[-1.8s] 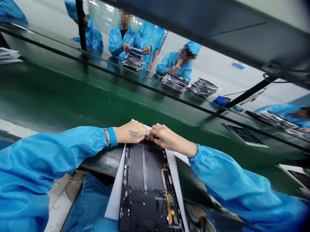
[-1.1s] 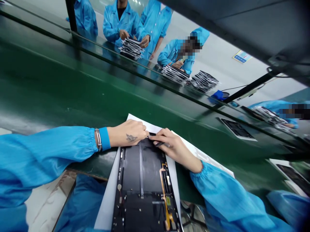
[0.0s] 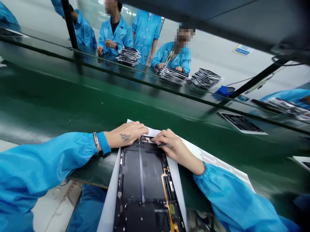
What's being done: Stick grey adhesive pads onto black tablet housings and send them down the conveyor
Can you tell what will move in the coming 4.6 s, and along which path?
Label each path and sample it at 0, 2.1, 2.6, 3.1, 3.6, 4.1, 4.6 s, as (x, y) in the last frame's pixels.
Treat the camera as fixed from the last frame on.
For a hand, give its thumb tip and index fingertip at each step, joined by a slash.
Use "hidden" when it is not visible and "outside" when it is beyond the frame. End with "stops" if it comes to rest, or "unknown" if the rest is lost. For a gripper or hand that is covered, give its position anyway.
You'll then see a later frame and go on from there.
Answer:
black tablet housing on white foam sheet: (146, 186) (133, 58) stops
left hand: (140, 134)/(145, 136) (164, 152)/(167, 142) (155, 150)/(168, 141) (161, 196)/(186, 182) (166, 166)/(175, 161) stops
right hand: (161, 141)/(151, 142) (144, 145)/(144, 144) (147, 147)/(146, 147) (140, 168)/(139, 169) (141, 176)/(140, 172) (144, 178)/(141, 173) (143, 180)/(141, 174)

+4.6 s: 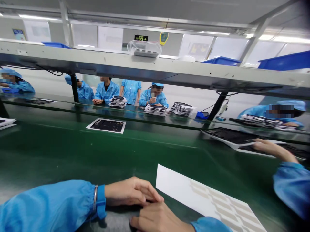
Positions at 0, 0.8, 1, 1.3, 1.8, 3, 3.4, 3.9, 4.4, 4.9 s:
right hand: outside/(134, 228) outside/(134, 227) outside/(134, 228) outside/(133, 230) outside/(134, 231) (135, 231)/outside (134, 231)/(133, 231) outside outside/(134, 231) outside/(134, 231)

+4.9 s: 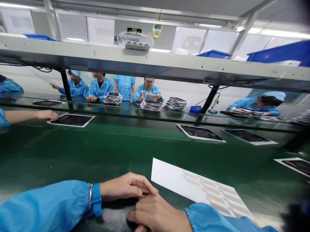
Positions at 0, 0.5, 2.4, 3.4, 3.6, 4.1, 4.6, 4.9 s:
black tablet housing on white foam sheet: (200, 133) (200, 133) (184, 130) (125, 213) stops
black tweezers: hidden hidden hidden (239, 177) (216, 175) (209, 171) (208, 170) (221, 171)
grey adhesive pad: hidden hidden hidden hidden hidden hidden (193, 182) (195, 173)
left hand: (149, 199)/(157, 194) (147, 199)/(158, 195) (141, 212)/(156, 197) (139, 229)/(144, 208) (179, 193)/(182, 183) (194, 202)/(199, 190) stops
right hand: outside/(131, 223) outside/(130, 225) (165, 130)/(166, 127) (230, 172)/(218, 173) (211, 171)/(205, 174) (201, 168)/(200, 174) (198, 167)/(200, 175) (209, 164)/(207, 172)

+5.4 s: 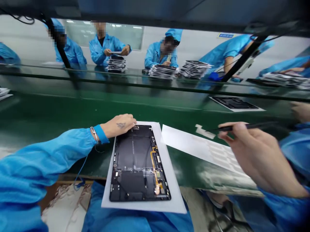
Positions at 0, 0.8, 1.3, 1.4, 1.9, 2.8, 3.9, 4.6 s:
black tweezers: (242, 127) (155, 118) (155, 118) (155, 118) (155, 118) (159, 118) (153, 129) (166, 122)
grey adhesive pad: (205, 132) (147, 132) stops
left hand: (135, 124)/(137, 125) (136, 133)/(138, 135) (136, 132)/(138, 135) (136, 132)/(138, 136) (136, 132)/(138, 135) (134, 133)/(141, 134) (134, 133)/(139, 134) (135, 134)/(144, 133)
right hand: (232, 123)/(223, 129) (149, 116)/(153, 125) (148, 116)/(153, 126) (148, 116)/(154, 126) (148, 116)/(154, 126) (151, 117)/(154, 126) (147, 129)/(144, 131) (159, 121)/(159, 129)

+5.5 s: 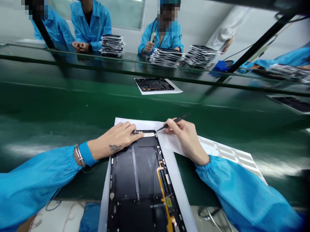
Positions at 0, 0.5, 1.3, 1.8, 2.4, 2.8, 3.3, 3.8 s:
black tablet housing on white foam sheet: (140, 180) (144, 179) (150, 183) (150, 184) (150, 183) (138, 172) (145, 104) (181, 87)
black tweezers: (173, 122) (166, 122) (153, 130) (162, 140) (151, 130) (168, 127) (205, 171) (160, 170)
left hand: (133, 136)/(143, 134) (138, 134)/(145, 131) (132, 138)/(134, 137) (134, 139)/(134, 138) (131, 133)/(135, 135) (127, 127)/(133, 121) (128, 69)/(124, 73) (161, 78)/(158, 74)
right hand: (166, 119)/(163, 125) (159, 123)/(156, 125) (155, 132)/(154, 136) (158, 141)/(148, 140) (144, 132)/(142, 136) (162, 126)/(156, 129) (200, 149)/(187, 156) (154, 158)/(157, 160)

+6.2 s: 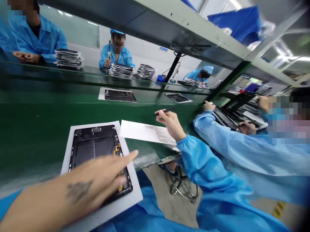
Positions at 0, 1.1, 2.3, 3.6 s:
black tablet housing on white foam sheet: (98, 164) (98, 164) (111, 175) (113, 178)
black tweezers: (162, 112) (158, 119) (113, 117) (112, 119)
grey adhesive pad: hidden (150, 128) (108, 131) (110, 132)
right hand: (158, 110)/(155, 114) (154, 117)/(154, 124) (106, 116)/(112, 124) (105, 118)/(114, 126)

